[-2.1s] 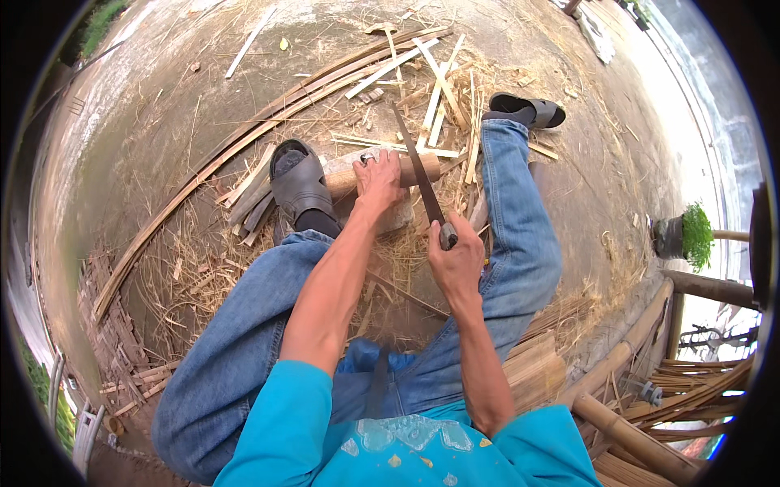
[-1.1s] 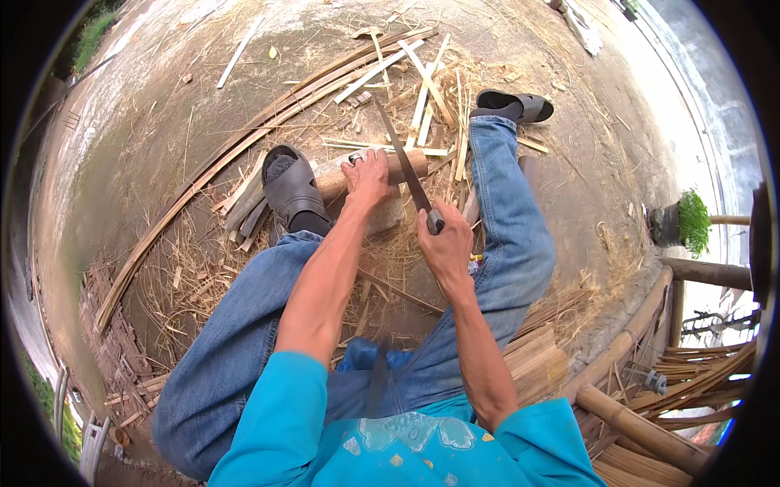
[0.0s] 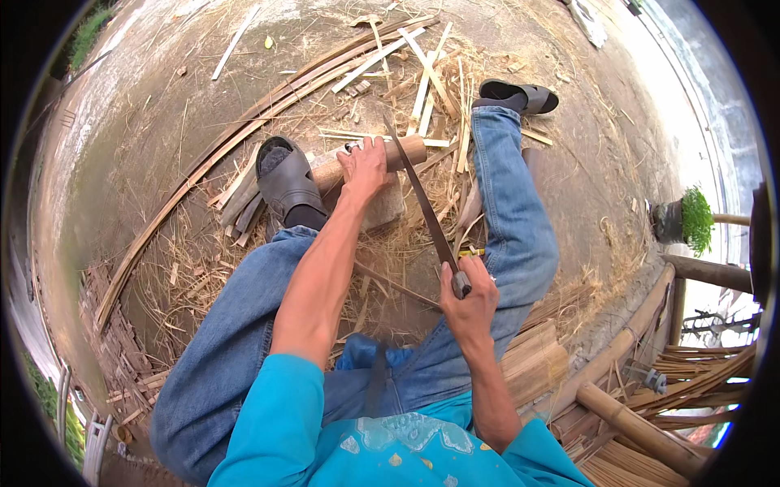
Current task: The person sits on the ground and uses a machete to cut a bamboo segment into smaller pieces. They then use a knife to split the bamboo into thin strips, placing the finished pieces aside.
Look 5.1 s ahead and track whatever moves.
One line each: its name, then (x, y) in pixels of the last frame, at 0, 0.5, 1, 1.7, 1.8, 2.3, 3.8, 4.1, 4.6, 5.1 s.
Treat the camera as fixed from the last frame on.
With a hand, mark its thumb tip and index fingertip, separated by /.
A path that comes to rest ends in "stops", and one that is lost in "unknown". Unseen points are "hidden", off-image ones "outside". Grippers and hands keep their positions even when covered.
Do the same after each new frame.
hand saw: (428, 213) (425, 209) (417, 189) (423, 212) (410, 166) (410, 165) (411, 170) (422, 202) (421, 204) (417, 192)
right hand: (445, 261)/(455, 268) (445, 259)/(455, 263) (435, 242)/(447, 249) (442, 256)/(453, 259) (429, 213)/(439, 213) (427, 211)/(438, 216) (424, 214)/(435, 214) (435, 249)/(446, 253) (437, 257)/(448, 260) (431, 243)/(441, 244)

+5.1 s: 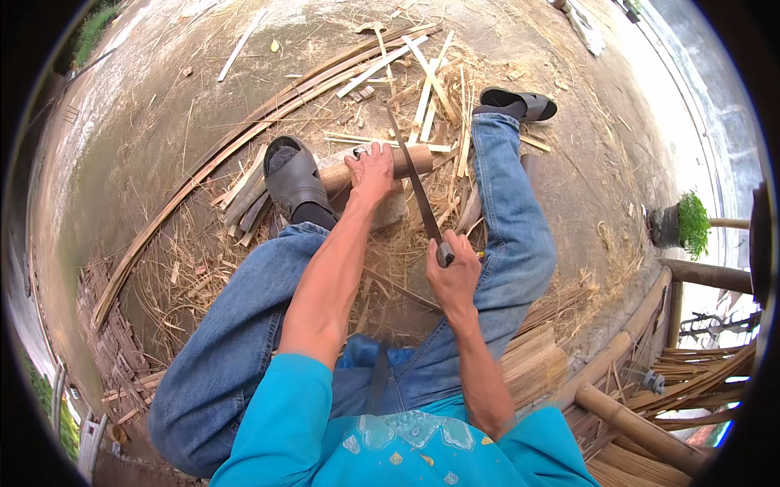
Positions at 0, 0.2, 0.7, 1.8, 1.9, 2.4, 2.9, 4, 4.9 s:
hand saw: (420, 195) (425, 214) (424, 211) (413, 171) (412, 156) (410, 155) (412, 157) (410, 175) (407, 153)
right hand: (434, 244)/(443, 245) (439, 259)/(448, 259) (438, 253)/(448, 257) (426, 210)/(437, 212) (421, 196)/(432, 197) (419, 194)/(431, 194) (419, 195)/(430, 197) (425, 220)/(435, 222) (418, 195)/(429, 194)

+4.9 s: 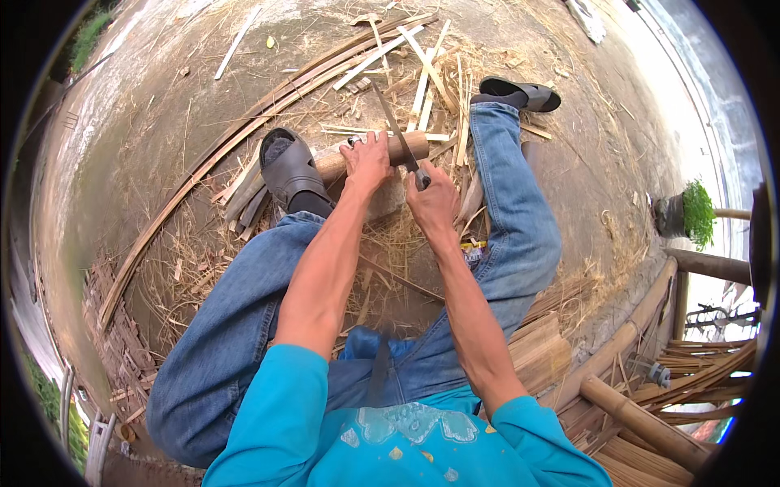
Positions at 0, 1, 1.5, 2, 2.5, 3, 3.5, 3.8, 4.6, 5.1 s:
hand saw: (402, 144) (407, 156) (411, 174) (424, 196) (425, 208) (423, 215) (422, 221) (402, 149) (422, 220) (422, 218)
right hand: (415, 185)/(426, 184) (420, 197)/(430, 197) (424, 210)/(434, 212) (438, 241)/(448, 245) (437, 245)/(449, 251) (435, 256)/(445, 260) (436, 270)/(446, 272) (413, 192)/(423, 192) (433, 263)/(443, 268) (436, 262)/(445, 268)

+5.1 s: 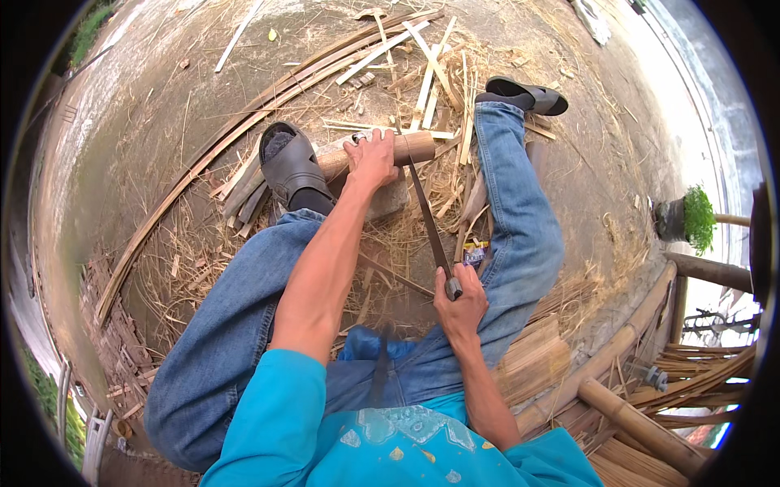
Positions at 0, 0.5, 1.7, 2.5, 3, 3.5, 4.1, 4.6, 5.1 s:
hand saw: (428, 217) (430, 221) (423, 195) (419, 191) (419, 188) (421, 199) (428, 232) (424, 220) (422, 207)
right hand: (441, 262)/(449, 269) (441, 266)/(450, 274) (434, 236)/(443, 242) (430, 240)/(440, 243) (430, 239)/(440, 241) (432, 252)/(442, 252) (436, 291)/(445, 290) (431, 264)/(441, 264) (430, 251)/(440, 252)

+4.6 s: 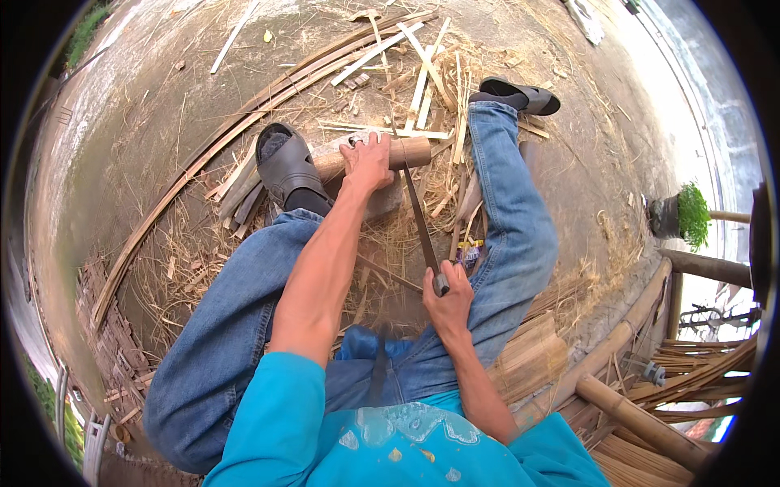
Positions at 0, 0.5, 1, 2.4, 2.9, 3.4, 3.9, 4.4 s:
hand saw: (419, 219) (417, 206) (414, 197) (406, 149) (407, 158) (408, 168) (413, 196) (444, 197)
thick bamboo tube: (363, 159) (364, 159) (362, 159) (365, 156) (364, 155) (361, 158) (352, 161) (344, 146)
left hand: (388, 177)/(384, 141) (388, 175)/(383, 141) (387, 175)/(383, 140) (390, 177)/(385, 138) (389, 176)/(384, 139) (385, 178)/(382, 138) (381, 176)/(377, 139) (383, 159)/(370, 122)
right hand: (427, 263)/(437, 262) (426, 250)/(435, 251) (422, 241)/(432, 239) (411, 191)/(421, 191) (416, 206)/(425, 206) (418, 219)/(428, 221) (421, 245)/(429, 248) (430, 218)/(438, 220)

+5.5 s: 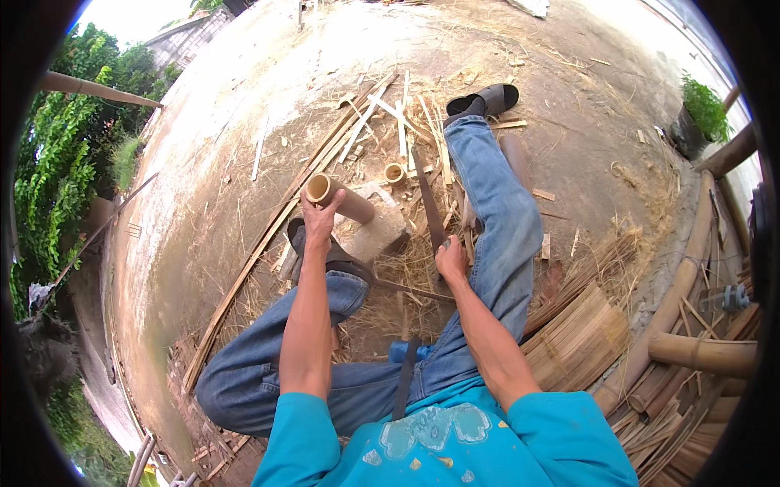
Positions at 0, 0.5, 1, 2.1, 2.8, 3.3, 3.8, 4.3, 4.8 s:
thick bamboo tube: (342, 200) (314, 200) (299, 219) (324, 198) (330, 206) stops
short flat bamboo stick: hidden hidden hidden hidden (475, 222) (456, 222) (510, 176) (553, 262) (544, 252)
left hand: (346, 191)/(315, 180) (310, 184)/(289, 180) (283, 199)/(260, 203) (311, 176)/(298, 176) (326, 192)/(304, 181) (339, 183)/(312, 169) (329, 184)/(312, 172) stops
right hand: (441, 247)/(450, 238) (450, 235)/(458, 223) (457, 236)/(463, 228) (466, 240)/(472, 238) (469, 248)/(474, 245) (459, 239)/(461, 246) (507, 204)/(493, 208) (546, 276)/(542, 279) (528, 259)/(537, 256)

